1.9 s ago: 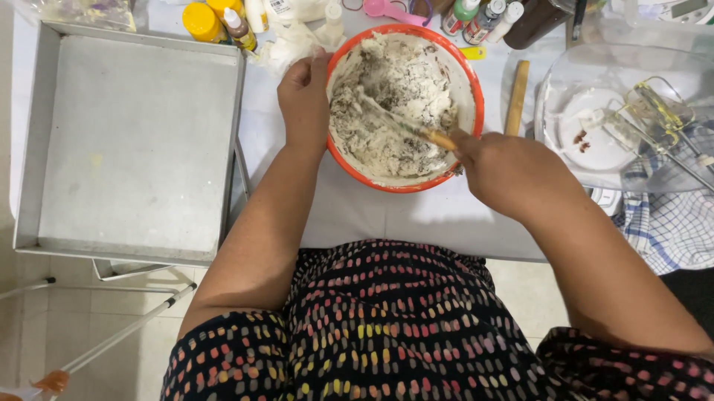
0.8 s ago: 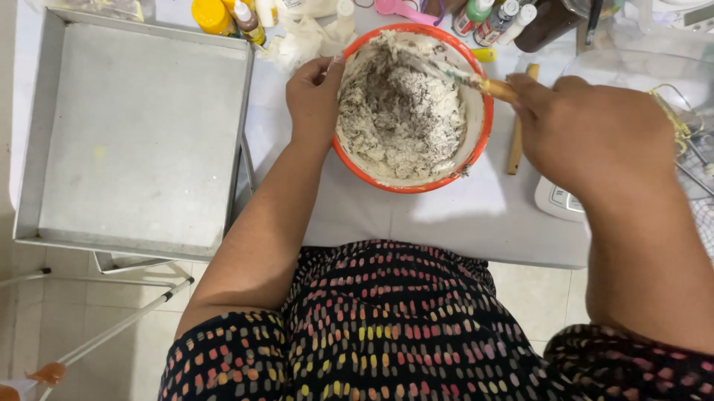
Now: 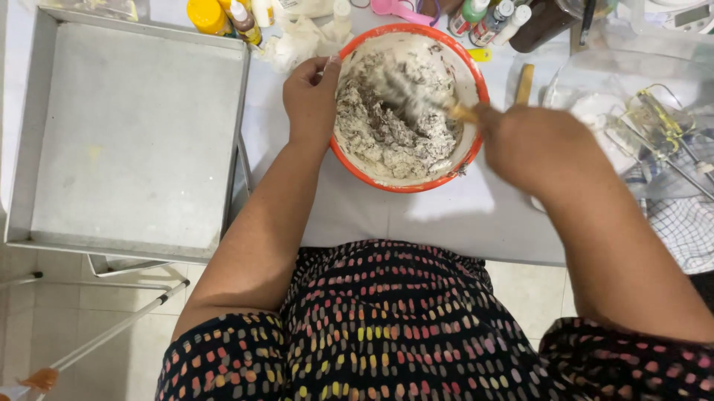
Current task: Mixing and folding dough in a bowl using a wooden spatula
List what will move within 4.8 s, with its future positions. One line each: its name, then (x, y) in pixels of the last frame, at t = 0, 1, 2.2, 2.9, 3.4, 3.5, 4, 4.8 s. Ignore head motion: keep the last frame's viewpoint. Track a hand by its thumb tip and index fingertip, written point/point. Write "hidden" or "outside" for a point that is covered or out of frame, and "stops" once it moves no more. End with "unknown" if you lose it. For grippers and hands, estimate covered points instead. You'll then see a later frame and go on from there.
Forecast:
orange-rimmed mixing bowl of dough: (408, 107) (406, 108) (406, 106) (409, 104) (412, 104) (414, 104) (420, 108) (427, 110)
wooden-handled spatula: (462, 114) (475, 147) (497, 64) (517, 127) (483, 146) (476, 150) (447, 158) (446, 171)
left hand: (334, 58)/(342, 71) (332, 59)/(337, 68) (332, 57)/(341, 76) (341, 42)/(344, 66) (344, 42)/(351, 61) (346, 44)/(352, 62) (351, 52)/(354, 71) (359, 54)/(363, 70)
right hand: (502, 135)/(484, 113) (499, 168)/(496, 144) (538, 80)/(514, 49) (541, 125)/(532, 122) (506, 153)/(498, 144) (499, 158)/(489, 150) (464, 167)/(463, 164) (459, 194)/(464, 165)

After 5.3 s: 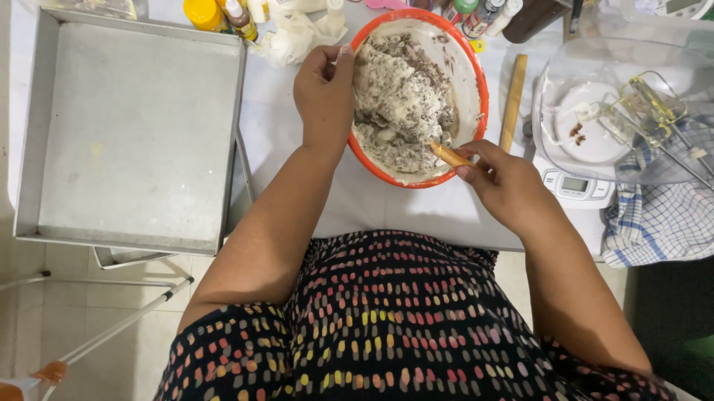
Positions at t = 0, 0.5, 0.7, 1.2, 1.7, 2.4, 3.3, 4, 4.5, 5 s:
orange-rimmed mixing bowl of dough: (417, 98) (410, 97) (410, 97) (413, 96) (406, 96) (405, 104) (395, 102) (391, 102) (386, 96) (392, 86)
wooden-handled spatula: (446, 154) (458, 149) (471, 150) (471, 115) (471, 149) (462, 143) (470, 113) (423, 18) (478, 42) (497, 114)
left hand: (344, 50)/(353, 66) (334, 54)/(340, 71) (335, 52)/(342, 68) (341, 47)/(347, 67) (330, 52)/(335, 69) (330, 63)/(335, 75) (334, 43)/(335, 59) (310, 96)/(321, 92) (304, 68)/(317, 65) (316, 33)/(326, 52)
right hand: (462, 170)/(461, 155) (477, 163)/(466, 153) (492, 164)/(480, 152) (487, 140)/(481, 106) (495, 165)/(480, 145) (494, 161)/(469, 137) (500, 132)/(487, 106) (467, 7)/outside (519, 47)/(495, 31) (522, 116)/(528, 125)

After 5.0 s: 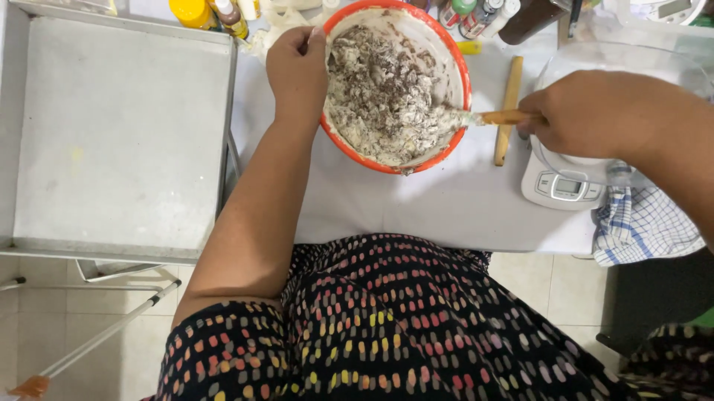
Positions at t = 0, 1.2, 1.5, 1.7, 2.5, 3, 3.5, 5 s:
wooden-handled spatula: (502, 117) (451, 154) (429, 157) (426, 158) (438, 151) (443, 146) (463, 142) (433, 141)
left hand: (316, 31)/(325, 50) (323, 27)/(336, 44) (323, 38)/(337, 50) (327, 39)/(339, 52) (318, 50)/(331, 53) (313, 52)/(327, 56) (311, 57)/(323, 59) (308, 63)/(319, 63)
right hand: (528, 120)/(532, 129) (478, 180)/(473, 152) (450, 183)/(448, 158) (448, 180)/(449, 166) (461, 170)/(456, 162) (470, 164)/(476, 180) (493, 159)/(483, 160) (473, 166)/(456, 137)

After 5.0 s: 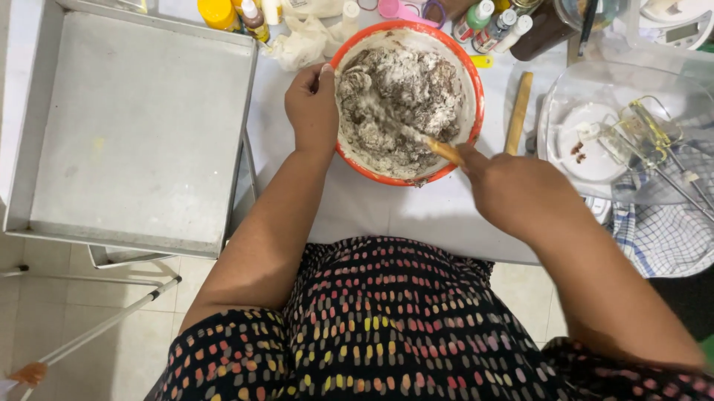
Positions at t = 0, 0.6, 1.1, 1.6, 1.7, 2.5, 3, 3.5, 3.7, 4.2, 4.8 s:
orange-rimmed mixing bowl of dough: (406, 102) (406, 101) (407, 101) (406, 110) (404, 111) (425, 108) (410, 109) stops
wooden-handled spatula: (443, 149) (446, 122) (513, 105) (480, 138) (496, 127) (498, 133) (494, 142) (490, 81) (480, 69) (492, 92) (464, 111)
left hand: (326, 69)/(337, 70) (326, 69)/(336, 71) (326, 68)/(336, 69) (339, 59)/(348, 63) (346, 55)/(353, 57) (359, 82)/(365, 71) (329, 75)/(343, 79) (325, 88)/(342, 84) (324, 86)/(342, 81) (323, 74)/(345, 82) (344, 49)/(340, 78)
right hand: (481, 175)/(466, 147) (489, 150)/(469, 124) (554, 141)/(536, 110) (517, 154)/(505, 130) (538, 143)/(525, 117) (539, 157)/(533, 135) (533, 163)/(528, 138) (534, 97)/(524, 72) (528, 81)/(514, 57) (549, 82)/(521, 69) (495, 128)/(487, 96)

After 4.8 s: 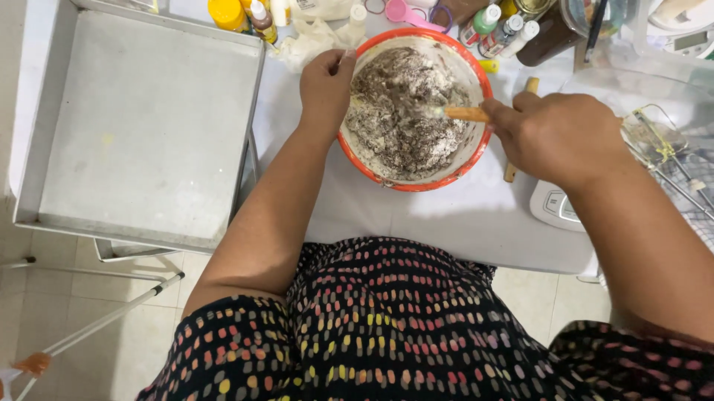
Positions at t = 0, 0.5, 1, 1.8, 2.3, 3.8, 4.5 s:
orange-rimmed mixing bowl of dough: (414, 109) (416, 110) (424, 109) (427, 110) (426, 109) (440, 106) (428, 101)
wooden-handled spatula: (469, 114) (508, 71) (519, 77) (533, 106) (520, 166) (453, 178) (450, 167)
left hand: (350, 50)/(346, 79) (358, 47)/(357, 71) (377, 51)/(382, 53) (377, 51)/(383, 51) (373, 46)/(378, 52) (384, 40)/(388, 53) (356, 63)/(365, 70)
right hand: (499, 131)/(492, 99) (541, 62)/(509, 59) (570, 104)/(537, 67) (574, 118)/(572, 118) (558, 181)/(544, 162) (469, 193)/(469, 181) (466, 175)/(465, 175)

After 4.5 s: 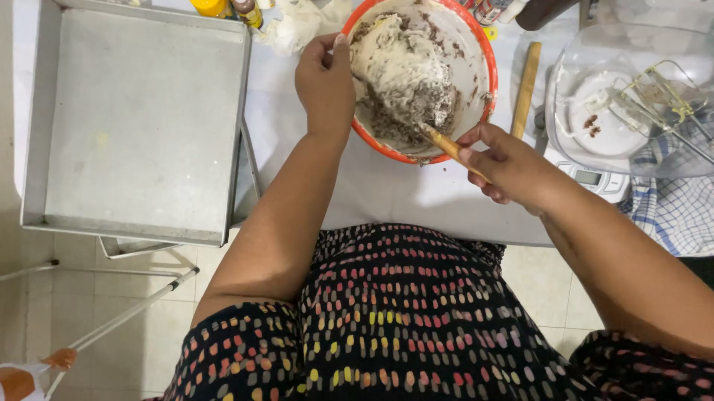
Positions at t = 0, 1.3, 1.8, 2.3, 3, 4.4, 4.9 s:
wooden-handled spatula: (446, 145) (428, 103) (488, 119) (439, 137) (461, 130) (452, 102) (501, 84)
left hand: (338, 40)/(350, 48) (338, 25)/(343, 46) (342, 36)/(343, 51) (340, 37)/(347, 53) (338, 49)/(347, 60) (336, 52)/(346, 61) (338, 44)/(347, 57)
right hand: (462, 152)/(462, 152) (477, 143)/(443, 92) (551, 147)/(490, 106) (492, 155)/(447, 126) (518, 152)/(470, 124) (489, 126)/(466, 95) (544, 85)/(512, 70)

